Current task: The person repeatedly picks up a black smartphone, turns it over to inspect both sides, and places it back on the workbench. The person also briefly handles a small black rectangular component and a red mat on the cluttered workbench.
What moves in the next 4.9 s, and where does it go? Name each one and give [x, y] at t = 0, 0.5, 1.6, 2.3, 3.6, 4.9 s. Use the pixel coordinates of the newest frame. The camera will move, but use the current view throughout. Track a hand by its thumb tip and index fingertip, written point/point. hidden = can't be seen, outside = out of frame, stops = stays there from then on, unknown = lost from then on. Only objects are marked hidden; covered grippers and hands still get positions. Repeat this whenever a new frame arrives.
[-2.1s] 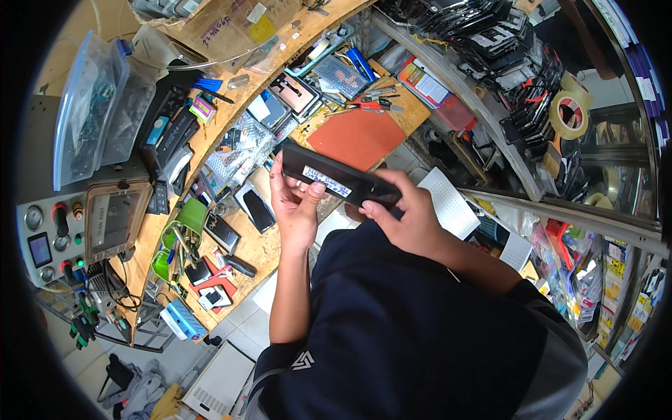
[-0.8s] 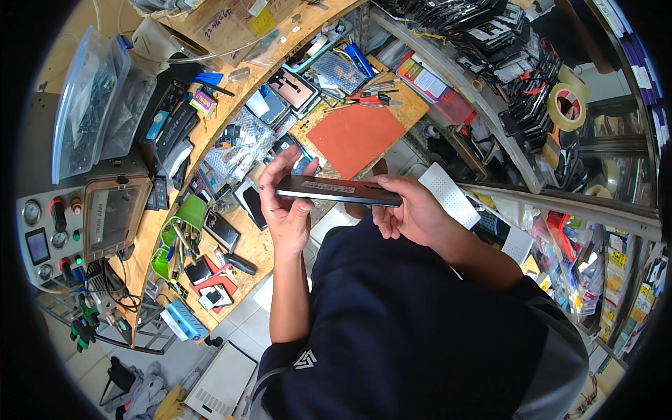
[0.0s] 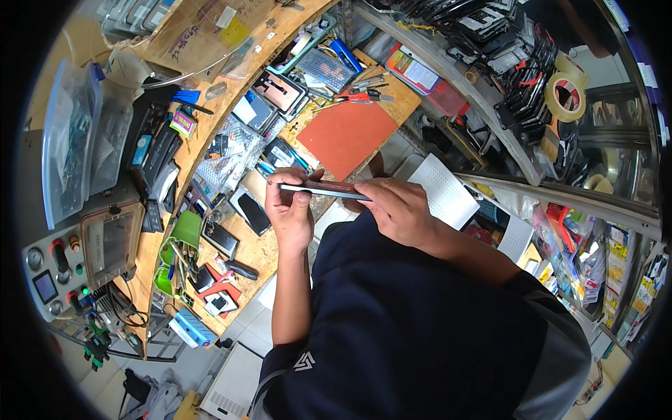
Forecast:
black smartphone with white label: [331, 191] [345, 162] [351, 177] [358, 178] [351, 172] [324, 188]
left hand: [306, 191]/[297, 180] [265, 161]/[284, 130] [349, 172]/[325, 156] [352, 171]/[329, 157] [337, 160]/[328, 154] [263, 179]/[280, 163]
right hand: [368, 198]/[363, 184] [367, 176]/[380, 134] [351, 186]/[372, 176] [356, 187]/[377, 177] [354, 178]/[370, 168] [381, 203]/[381, 193]

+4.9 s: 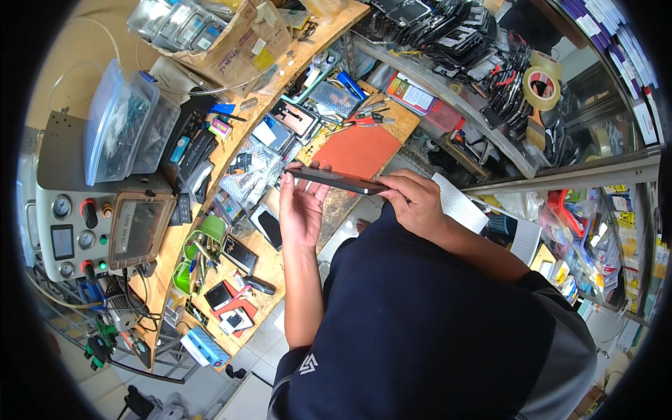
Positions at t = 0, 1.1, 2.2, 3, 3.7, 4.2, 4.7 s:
black smartphone with white label: [336, 181] [352, 159] [368, 186] [370, 185] [350, 170] [347, 179] [357, 179]
left hand: [286, 176]/[299, 164] [365, 181]/[339, 154] [366, 197]/[349, 175] [366, 195]/[353, 175] [315, 164]/[322, 163] [309, 172]/[312, 170] [330, 159]/[324, 158]
right hand: [385, 192]/[383, 180] [384, 174]/[382, 149] [372, 199]/[392, 187] [375, 200]/[395, 188] [380, 161]/[375, 180] [369, 181]/[368, 169] [368, 181]/[374, 179]

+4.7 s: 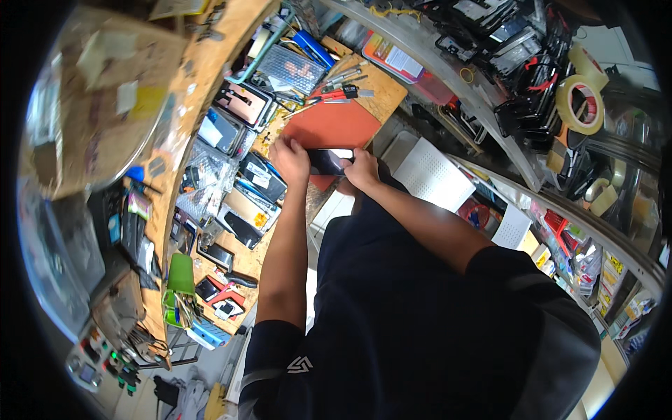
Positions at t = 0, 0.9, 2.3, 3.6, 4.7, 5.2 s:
left hand: [294, 141]/[287, 140] [314, 123]/[292, 125] [284, 126]/[283, 131] [307, 130]/[304, 127] [329, 135]/[325, 126] [323, 137]/[319, 131]
right hand: [342, 161]/[350, 158] [340, 171]/[357, 160] [311, 162]/[315, 162] [280, 156]/[279, 133] [308, 154]/[306, 126] [321, 142]/[324, 111]

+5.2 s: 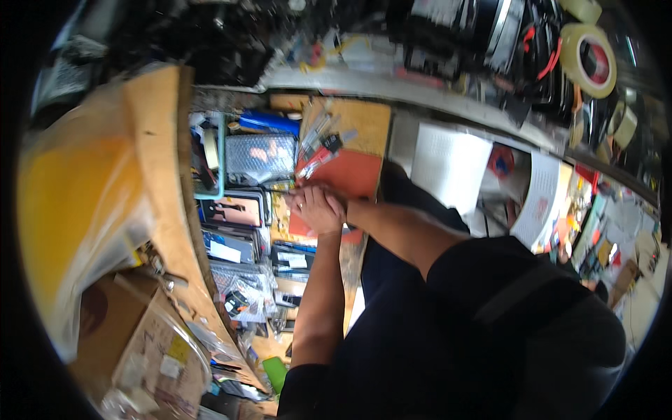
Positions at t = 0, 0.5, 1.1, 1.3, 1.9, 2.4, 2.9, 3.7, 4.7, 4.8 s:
black smartphone with white label: [342, 205] [354, 209] [353, 209] [329, 221] [340, 222] [334, 320] [322, 312] [308, 341] [327, 401] [327, 402]
left hand: [329, 195]/[321, 189] [341, 207]/[334, 201] [337, 207]/[334, 199] [301, 231]/[301, 226] [346, 279]/[347, 275] [300, 339]/[293, 321] [294, 340]/[299, 324] [309, 375]/[280, 359] [345, 416]/[299, 403] [343, 418]/[299, 406]
right hand: [329, 198]/[314, 169] [321, 238]/[301, 213] [325, 241]/[302, 216] [324, 224]/[309, 202] [366, 232]/[352, 210] [377, 314]/[349, 299] [348, 302]/[329, 290] [309, 321]/[297, 306] [342, 378]/[322, 404] [339, 379]/[320, 404]

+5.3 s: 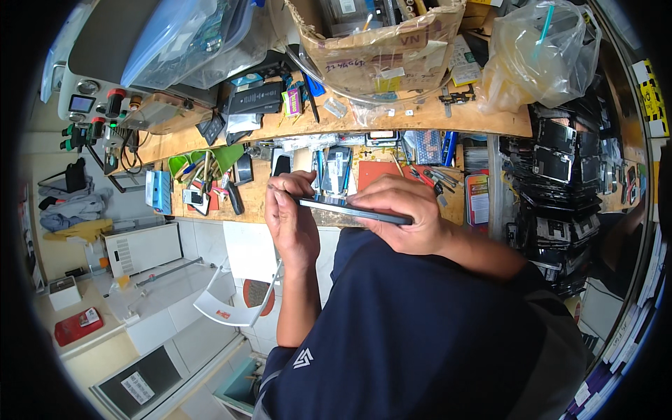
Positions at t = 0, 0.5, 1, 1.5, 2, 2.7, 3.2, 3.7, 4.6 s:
black smartphone with white label: [351, 211] [352, 217] [351, 197] [345, 219] [322, 216] [325, 209] [325, 197] [330, 208] [335, 192]
left hand: [277, 193]/[295, 192] [268, 208]/[299, 197] [297, 224]/[317, 216] [309, 210]/[315, 189] [280, 213]/[280, 204] [305, 228]/[304, 189] [314, 219]/[316, 191] [318, 212]/[317, 194] [309, 214]/[316, 199]
right hand: [363, 220]/[358, 204] [368, 227]/[366, 211] [379, 180]/[372, 181] [346, 200]/[337, 199] [368, 227]/[358, 212] [378, 220]/[368, 210] [372, 217]/[370, 210] [361, 250]/[366, 240] [356, 227]/[362, 219]

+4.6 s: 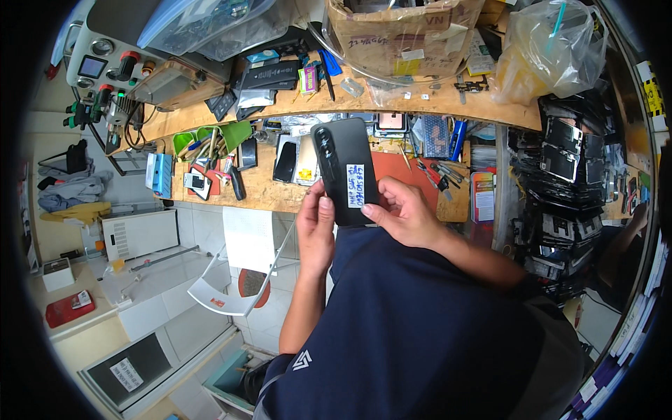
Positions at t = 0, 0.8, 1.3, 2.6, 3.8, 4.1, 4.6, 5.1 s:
black smartphone with white label: [345, 172] [363, 184] [376, 190] [355, 179] [367, 185] [389, 203] [396, 210] [398, 212]
left hand: [318, 193]/[326, 179] [350, 178]/[336, 198] [357, 185]/[349, 201] [265, 177]/[304, 171] [344, 188]/[335, 182] [351, 195]/[349, 197] [394, 205]/[377, 208] [393, 204]/[376, 205]
right hand: [366, 209]/[372, 201] [369, 139]/[381, 157] [388, 149]/[394, 167] [386, 144]/[389, 160] [383, 185]/[391, 171] [400, 197]/[402, 196] [394, 213]/[411, 206] [393, 215]/[417, 208]

